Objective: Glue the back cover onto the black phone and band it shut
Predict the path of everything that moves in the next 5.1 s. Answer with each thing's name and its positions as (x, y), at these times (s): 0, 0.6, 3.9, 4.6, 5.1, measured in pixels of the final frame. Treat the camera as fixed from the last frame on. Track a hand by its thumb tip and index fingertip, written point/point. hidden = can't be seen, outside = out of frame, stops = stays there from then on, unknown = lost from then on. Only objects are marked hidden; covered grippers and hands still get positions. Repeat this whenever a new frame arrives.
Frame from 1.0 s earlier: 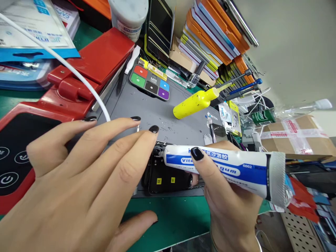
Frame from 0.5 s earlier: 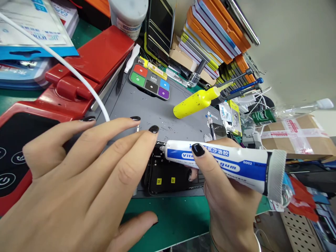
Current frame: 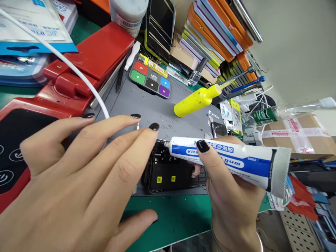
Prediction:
white and blue glue tube: (229, 159) (233, 161) outside outside hidden
left hand: (152, 202)/(155, 141) (131, 186)/(134, 141) unknown
right hand: (198, 144)/(201, 155) (203, 146)/(207, 157) outside/(262, 242) unknown

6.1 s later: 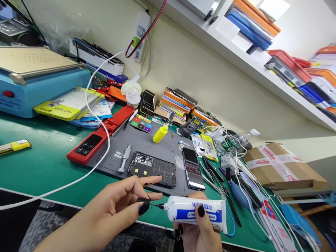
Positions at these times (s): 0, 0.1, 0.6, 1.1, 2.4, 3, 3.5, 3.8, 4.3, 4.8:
white and blue glue tube: (196, 211) (196, 211) (203, 224) (198, 215) (199, 220) (199, 221) (198, 221) (197, 231) (199, 223) (198, 223)
small black glue cap: (143, 201) (144, 201) (143, 205) (147, 207) (149, 217) stops
left hand: (147, 199)/(142, 204) (147, 200)/(142, 205) (146, 201)/(143, 209) (147, 208)/(148, 214) (149, 218)/(145, 219) (148, 216)/(145, 219) (148, 219)/(146, 222) (150, 219)/(147, 223) (148, 216)/(144, 224) (148, 220)/(146, 223)
right hand: (198, 198)/(187, 206) (196, 199)/(187, 206) (203, 226)/(194, 211) (199, 209)/(190, 207) (204, 221)/(186, 203) (201, 220)/(185, 205) (201, 220)/(184, 205) (202, 245)/(188, 219) (206, 226)/(193, 211) (206, 226)/(193, 211)

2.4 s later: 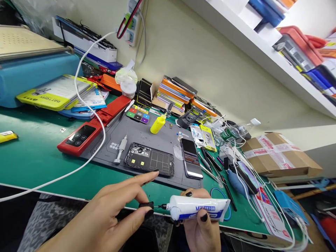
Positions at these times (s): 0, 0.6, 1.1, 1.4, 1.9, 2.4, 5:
white and blue glue tube: (197, 208) (197, 208) (196, 209) (194, 218) (197, 210) (197, 211) (222, 125)
right hand: (202, 208)/(184, 191) (199, 208)/(183, 194) (200, 208)/(183, 193) (200, 232)/(186, 207) (205, 213)/(192, 199) (205, 213)/(192, 199) (225, 130)/(217, 135)

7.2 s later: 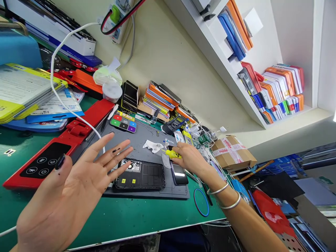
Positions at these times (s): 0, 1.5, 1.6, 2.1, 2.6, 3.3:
yellow squeeze bottle: (174, 154) (150, 125) stops
white cleaning wipe: (153, 146) (158, 140) (150, 154) (138, 194) (147, 194) (197, 194)
left hand: (63, 148)/(111, 134) (82, 165)/(124, 150) (93, 161)/(130, 153) (101, 174)/(138, 163) (89, 188)/(160, 177) (91, 201)/(160, 182)
right hand: (172, 159)/(174, 154) (160, 145)/(160, 144) (158, 155)/(158, 153) (143, 190)/(144, 188) (155, 193)/(153, 195) (208, 188)/(209, 185)

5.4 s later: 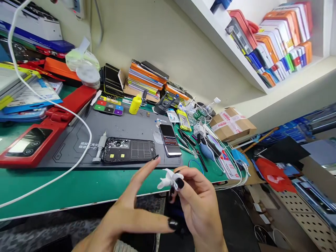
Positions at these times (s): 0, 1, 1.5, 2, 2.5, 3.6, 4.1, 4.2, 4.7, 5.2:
white cleaning wipe: (170, 180) (203, 176) (199, 178) (183, 183) (126, 198) (131, 212) (140, 182) (151, 174) (117, 217) (149, 175)
right hand: (177, 179)/(179, 174) (207, 179)/(207, 172) (198, 181)/(201, 173) (183, 185)/(188, 180) (131, 201)/(126, 204) (130, 209)/(132, 208) (139, 182)/(145, 191) (148, 174)/(154, 185) (115, 218)/(112, 220) (143, 179)/(144, 180)

